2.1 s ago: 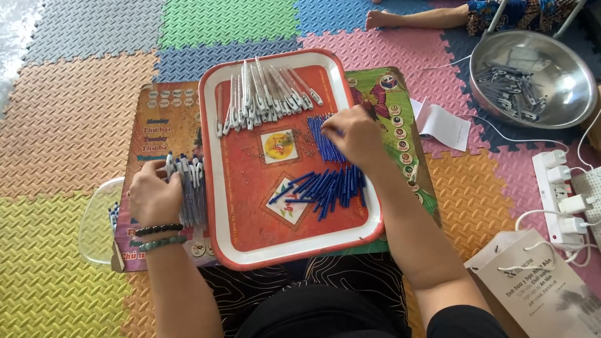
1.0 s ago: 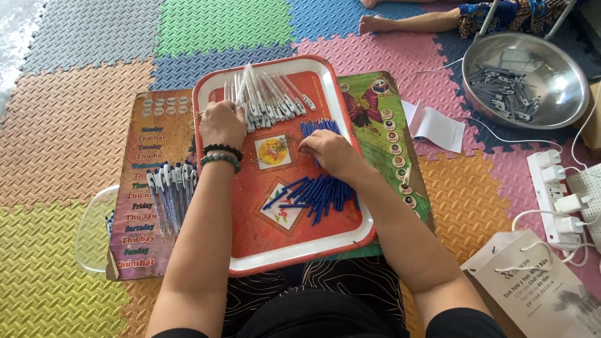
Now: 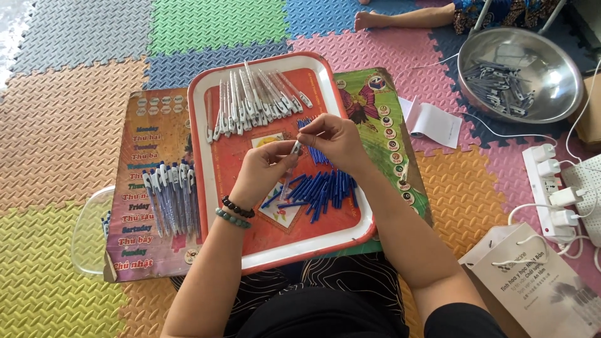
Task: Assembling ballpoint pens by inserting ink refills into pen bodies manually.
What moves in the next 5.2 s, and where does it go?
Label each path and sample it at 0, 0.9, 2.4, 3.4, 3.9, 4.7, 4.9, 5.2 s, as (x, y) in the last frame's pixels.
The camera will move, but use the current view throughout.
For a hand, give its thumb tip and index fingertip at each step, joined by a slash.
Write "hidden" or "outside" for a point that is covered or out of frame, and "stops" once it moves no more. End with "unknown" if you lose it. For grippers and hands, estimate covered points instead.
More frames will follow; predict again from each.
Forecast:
clear pen barrel with white clip: (292, 158) (283, 155) (276, 149) (289, 165) (272, 158) (277, 160) (278, 162) (283, 160)
left hand: (296, 156)/(296, 143) (285, 152)/(287, 134) (277, 148)/(285, 133) (291, 164)/(296, 146) (275, 144)/(276, 128) (278, 157)/(284, 130) (280, 160)/(289, 134) (282, 162)/(292, 136)
right hand: (297, 138)/(303, 131) (321, 143)/(325, 144) (321, 121)/(323, 121) (309, 122)/(325, 104) (294, 167)/(298, 162) (301, 131)/(302, 129) stops

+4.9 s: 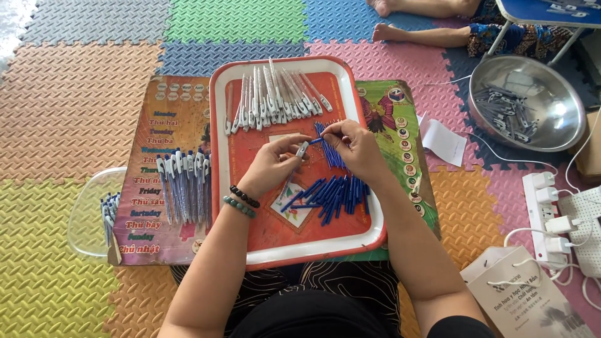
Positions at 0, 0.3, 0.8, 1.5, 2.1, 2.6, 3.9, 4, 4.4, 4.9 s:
clear pen barrel with white clip: (296, 161) (302, 160) (306, 152) (304, 148) (304, 148) (308, 145) (313, 147) (314, 147) (240, 129) (183, 166)
left hand: (299, 159)/(310, 135) (300, 162)/(312, 137) (306, 153)/(313, 137) (304, 150)/(306, 137) (303, 153)/(307, 140) (296, 154)/(300, 134) (303, 156)/(305, 135) (304, 155)/(305, 135) (246, 133)/(245, 111) (183, 176)/(170, 155)
right hand: (322, 136)/(323, 134) (325, 134)/(325, 132) (332, 125)/(335, 120) (331, 127)/(333, 125) (322, 139)/(320, 141) (326, 132)/(325, 142) (330, 128)/(333, 150) (330, 127)/(333, 150) (340, 133)/(343, 135) (336, 149)/(338, 149)

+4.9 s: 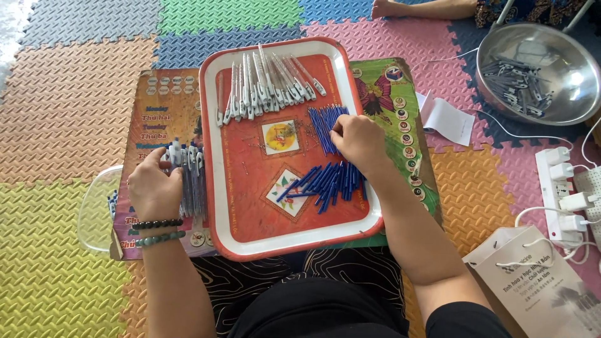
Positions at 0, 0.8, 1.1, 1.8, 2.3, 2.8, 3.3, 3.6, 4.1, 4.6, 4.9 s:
clear pen barrel with white clip: (176, 160) (180, 178) stops
clear pen barrel with white clip: hidden hidden (245, 76) (300, 142) (301, 142) (282, 148) (292, 149) (300, 147) (302, 147) (306, 159) (306, 159)
thin blue ink refill: hidden (326, 105) (337, 95) (336, 101) (326, 106) hidden hidden hidden hidden (336, 122) (329, 127)
left hand: (179, 169)/(164, 149) (259, 106)/(262, 98) (260, 76)/(259, 68) (301, 139)/(305, 126) (301, 141)/(305, 128) (285, 131)/(288, 120) (293, 136)/(297, 126) (302, 141)/(305, 130) (306, 146)/(309, 132) (312, 156)/(317, 139) (311, 156)/(316, 140)
right hand: (332, 134)/(335, 133) (325, 117)/(321, 102) (332, 102)/(333, 95) (335, 100)/(361, 67) (321, 113)/(338, 77) (308, 149)/(310, 145) (315, 121)/(311, 115) (307, 124)/(313, 115) (351, 94)/(336, 81) (365, 87)/(352, 76) (347, 95)/(332, 85)

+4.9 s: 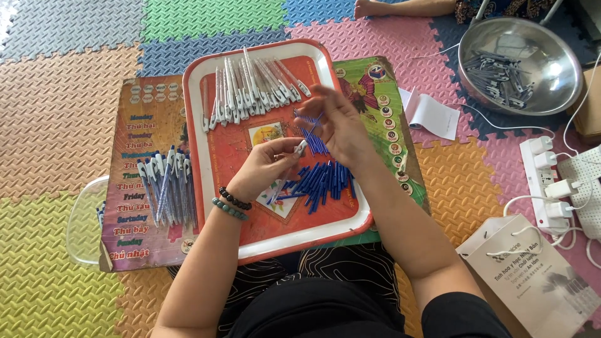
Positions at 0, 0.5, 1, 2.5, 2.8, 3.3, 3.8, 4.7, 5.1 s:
clear pen barrel with white clip: (293, 160) (255, 141) (265, 146) (283, 145) (285, 142) stops
blue pen plunger: (278, 193) (276, 194) (289, 124) (295, 138) (302, 130) (305, 129) hidden hidden hidden
left hand: (298, 156)/(302, 140) (248, 125)/(251, 110) (269, 134)/(272, 119) (289, 144)/(292, 131) (284, 146)/(290, 130) (282, 149)/(286, 120) (284, 149)/(287, 119) stops
right hand: (330, 95)/(314, 85) (277, 190)/(278, 183) (294, 130)/(291, 124) (294, 133)/(301, 137) (303, 126)/(303, 126) (303, 126)/(305, 128) (304, 124)/(310, 135) (303, 117)/(317, 143) (304, 115)/(318, 145)

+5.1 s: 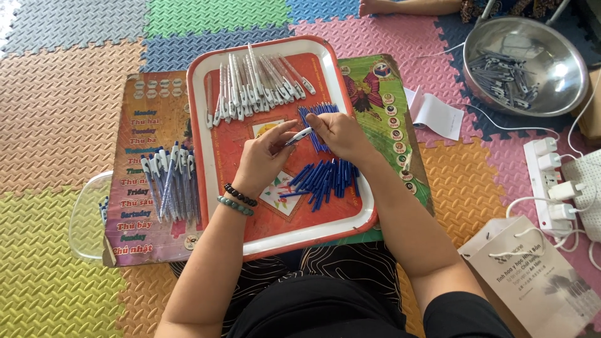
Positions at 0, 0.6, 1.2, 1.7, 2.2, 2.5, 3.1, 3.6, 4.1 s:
clear pen barrel with white clip: (294, 139) (155, 158) hidden hidden hidden hidden hidden hidden hidden
clear pen barrel with white clip: hidden hidden hidden (212, 97) (229, 111) (291, 147) (289, 147) (284, 144) (279, 143)
left hand: (292, 148)/(293, 119) (158, 168)/(149, 144) (207, 120)/(204, 111) (226, 117)/(221, 106) (236, 104)/(242, 93) (297, 144)/(298, 126) (294, 144)/(296, 127) (288, 141)/(290, 125) (282, 138)/(283, 126)
right hand: (309, 113)/(322, 143) (323, 117)/(324, 114) (307, 139)/(308, 136) (303, 134)/(304, 131) (312, 110)/(311, 109) (306, 114)/(306, 114) (298, 129)/(295, 126) (312, 142)/(322, 139) (313, 139)/(321, 136)

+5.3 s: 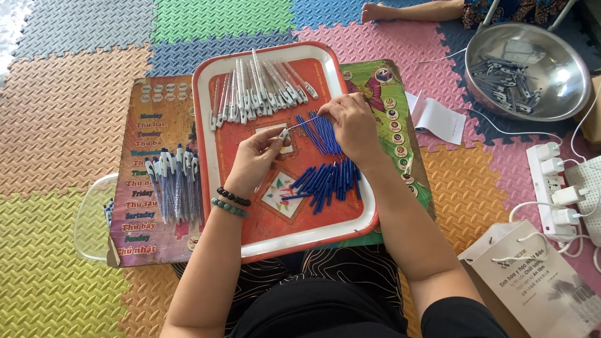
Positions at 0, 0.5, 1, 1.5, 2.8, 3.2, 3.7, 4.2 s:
thin blue ink refill: (312, 119) (303, 129) (286, 125) hidden hidden hidden hidden hidden
left hand: (281, 139)/(283, 127) (290, 148)/(293, 135) (280, 138)/(282, 125) (276, 137)/(274, 111) (294, 146)/(297, 131) (289, 147)/(293, 128) (289, 148)/(295, 128) (286, 151)/(288, 130)
right hand: (321, 111)/(321, 114) (307, 125)/(299, 123) (297, 175)/(302, 166) (296, 184)/(299, 170) (305, 120)/(314, 113) (308, 119)/(314, 114) (309, 123)/(310, 124) (309, 124)/(309, 123)

